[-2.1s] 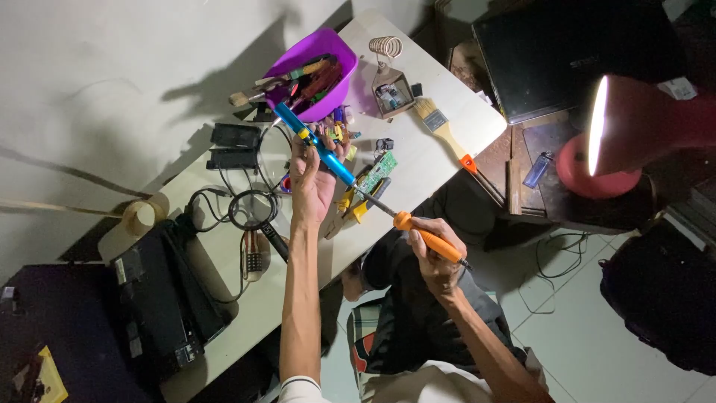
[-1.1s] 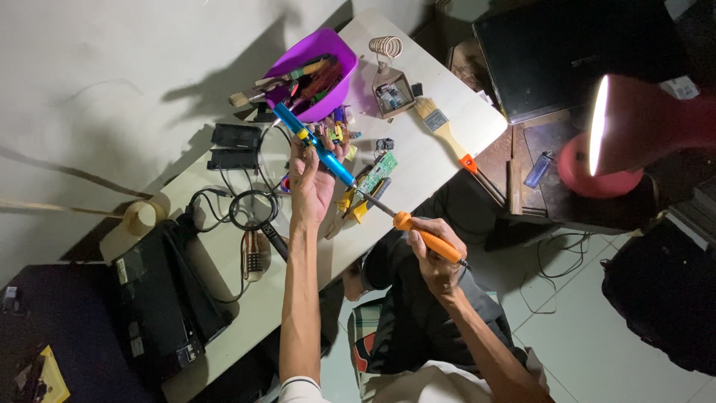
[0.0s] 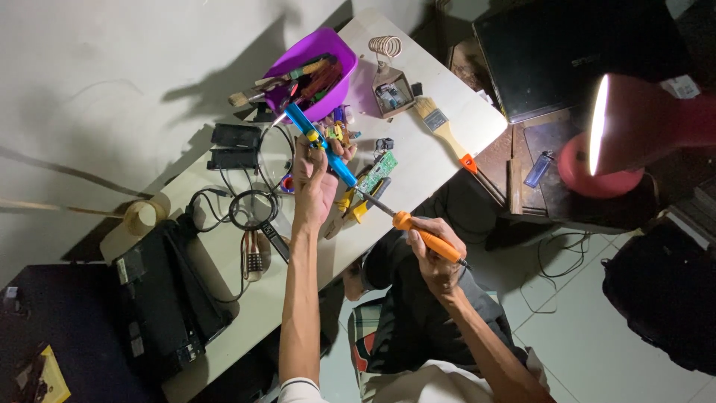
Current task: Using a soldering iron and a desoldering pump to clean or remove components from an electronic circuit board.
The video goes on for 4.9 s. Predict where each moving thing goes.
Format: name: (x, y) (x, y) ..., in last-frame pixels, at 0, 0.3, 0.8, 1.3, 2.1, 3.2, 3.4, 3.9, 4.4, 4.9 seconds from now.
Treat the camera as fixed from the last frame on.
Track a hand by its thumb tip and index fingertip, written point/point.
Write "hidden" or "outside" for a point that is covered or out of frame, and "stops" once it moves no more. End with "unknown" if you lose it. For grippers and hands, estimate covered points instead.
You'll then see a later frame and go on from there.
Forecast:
blue desoldering pump: (322, 146) (325, 146) (324, 147) (319, 143) (284, 179) (291, 202) (281, 207) (277, 206) (301, 183) (325, 189)
left hand: (323, 151)/(319, 133) (327, 151)/(325, 137) (328, 154)/(325, 137) (320, 153)/(321, 140) (255, 186)/(285, 166) (234, 196)/(295, 200) (217, 200)/(273, 221) (209, 201)/(269, 219) (307, 169)/(311, 161) (350, 193)/(345, 192)
right hand: (412, 227)/(411, 219) (412, 227)/(410, 219) (412, 228)/(411, 219) (409, 227)/(409, 219) (423, 231)/(418, 222) (427, 232)/(424, 224) (422, 229)/(420, 221) (418, 233)/(416, 223) (409, 235)/(409, 223) (407, 233)/(407, 222)

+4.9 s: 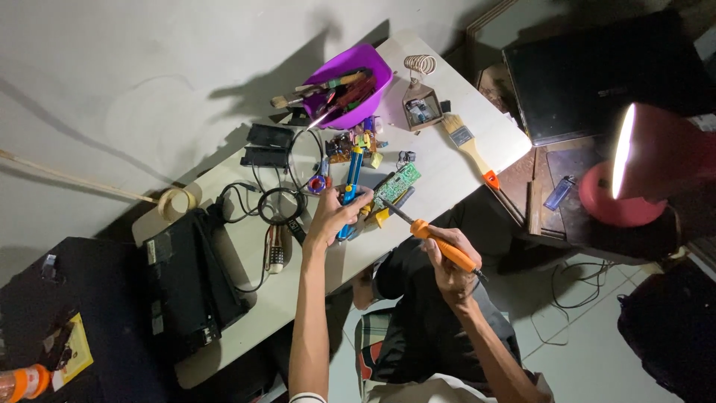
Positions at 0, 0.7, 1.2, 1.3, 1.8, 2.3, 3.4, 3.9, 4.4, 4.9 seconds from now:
blue desoldering pump: (350, 191) (350, 193) (346, 193) (339, 190) (326, 180) (329, 186) (333, 187) (335, 189) stops
left hand: (374, 197)/(368, 196) (373, 199)/(366, 197) (363, 194)/(359, 196) (352, 178)/(357, 183) (318, 168)/(329, 155) (320, 173)/(333, 163) (331, 174)/(335, 174) (334, 175)/(337, 181) (327, 174)/(332, 177) (346, 186)/(335, 182)

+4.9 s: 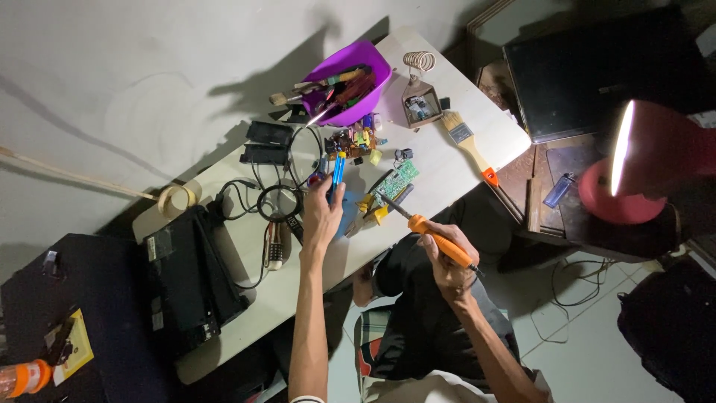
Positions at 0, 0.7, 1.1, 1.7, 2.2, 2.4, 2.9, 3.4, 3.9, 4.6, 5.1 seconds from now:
blue desoldering pump: (333, 190) (326, 199) (322, 213) (327, 219) (327, 217) (324, 218) (330, 229) (351, 225) (375, 213) (349, 244) (347, 247)
orange-handled soldering iron: (427, 232) (444, 226) (486, 114) (442, 72) stops
left hand: (346, 183)/(335, 179) (323, 187)/(331, 184) (311, 206)/(319, 191) (322, 216)/(325, 185) (321, 213)/(326, 182) (318, 212)/(324, 184) (287, 212)/(340, 239) (339, 208)/(374, 238) (297, 213)/(330, 193) (312, 198)/(326, 209) (320, 206)/(326, 211)
right hand: (425, 235)/(426, 223) (446, 224)/(443, 213) (487, 110)/(492, 107) (445, 65)/(454, 77) (444, 68)/(452, 67) (449, 80)/(457, 74) (349, 244)/(344, 217) (346, 221)/(340, 218) (425, 187)/(417, 184) (379, 290)/(372, 273) (376, 298)/(370, 286)

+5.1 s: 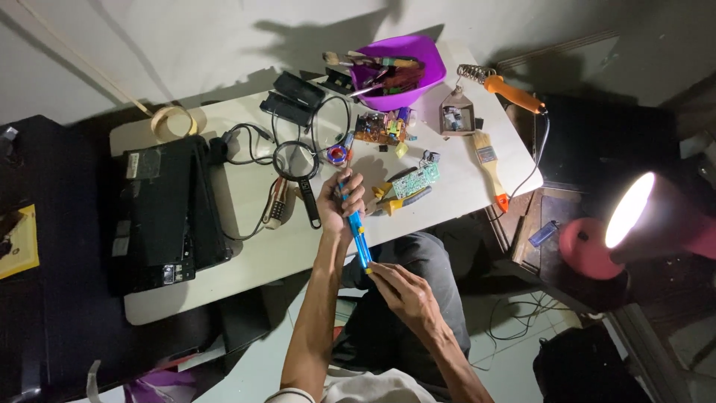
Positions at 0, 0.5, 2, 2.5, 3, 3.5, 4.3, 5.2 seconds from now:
left hand: (336, 176)/(341, 183) (332, 170)/(341, 177) (338, 164)/(346, 181) (313, 155)/(325, 173) (320, 155)/(335, 175) (320, 161)/(331, 175) (332, 146)/(341, 166) (328, 145)/(339, 171)
right hand: (372, 281)/(369, 267) (370, 272)/(368, 266) (366, 250)/(366, 245) (367, 262)/(361, 252) (376, 237)/(367, 233) (381, 252)/(371, 246) (385, 257)/(379, 246) (398, 252)/(389, 238)

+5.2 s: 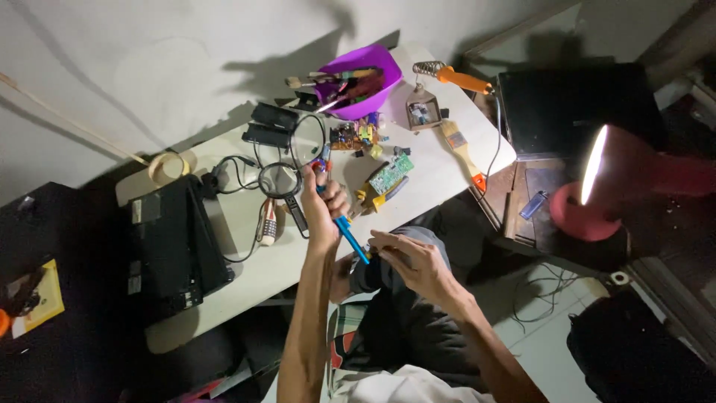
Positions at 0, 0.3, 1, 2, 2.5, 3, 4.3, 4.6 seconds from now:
blue desoldering pump: (342, 225) (345, 223) (353, 238) (344, 232) (343, 238) (346, 239) (343, 242) (350, 248)
left hand: (305, 164)/(319, 186) (311, 161)/(326, 180) (318, 173)/(330, 196) (311, 175)/(323, 194) (311, 177)/(324, 198) (320, 174)/(328, 200) (319, 179)/(319, 204) (328, 189)/(326, 215)
right hand: (379, 251)/(369, 239) (375, 259)/(366, 252) (370, 249)/(360, 247) (371, 275)/(363, 261) (367, 251)/(353, 251) (367, 258)/(361, 254) (365, 251)/(354, 252) (371, 265)/(362, 256)

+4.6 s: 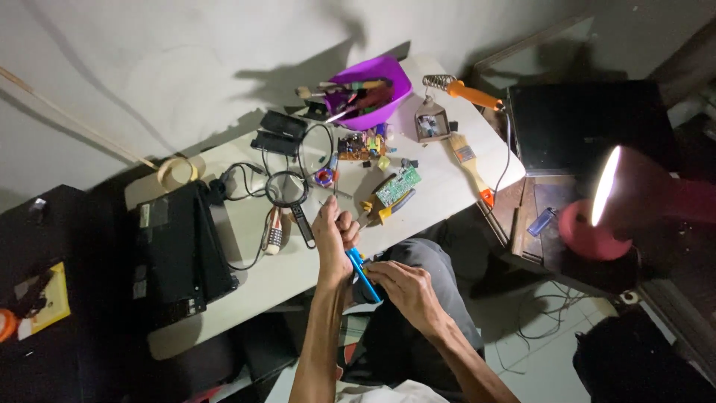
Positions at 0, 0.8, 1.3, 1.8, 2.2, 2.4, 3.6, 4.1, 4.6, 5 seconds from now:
blue desoldering pump: (355, 259) (353, 257) (382, 234) (361, 217) (345, 189) (347, 182) (345, 152) stops
orange-handled soldering iron: (464, 93) (464, 93) (464, 93) (464, 93) (467, 96) (473, 100) (433, 234) (428, 231) stops
left hand: (335, 198)/(332, 224) (319, 208)/(324, 229) (334, 222)/(345, 223) (363, 225)/(371, 218) (332, 178)/(355, 181) (331, 174)/(355, 169) (334, 150)/(346, 137) stops
right hand: (376, 276)/(367, 267) (377, 274)/(369, 259) (397, 239)/(394, 228) (434, 154)/(429, 136) (468, 92)/(471, 87) (473, 99)/(480, 91) (428, 235)/(436, 232) (422, 236)/(431, 230) stops

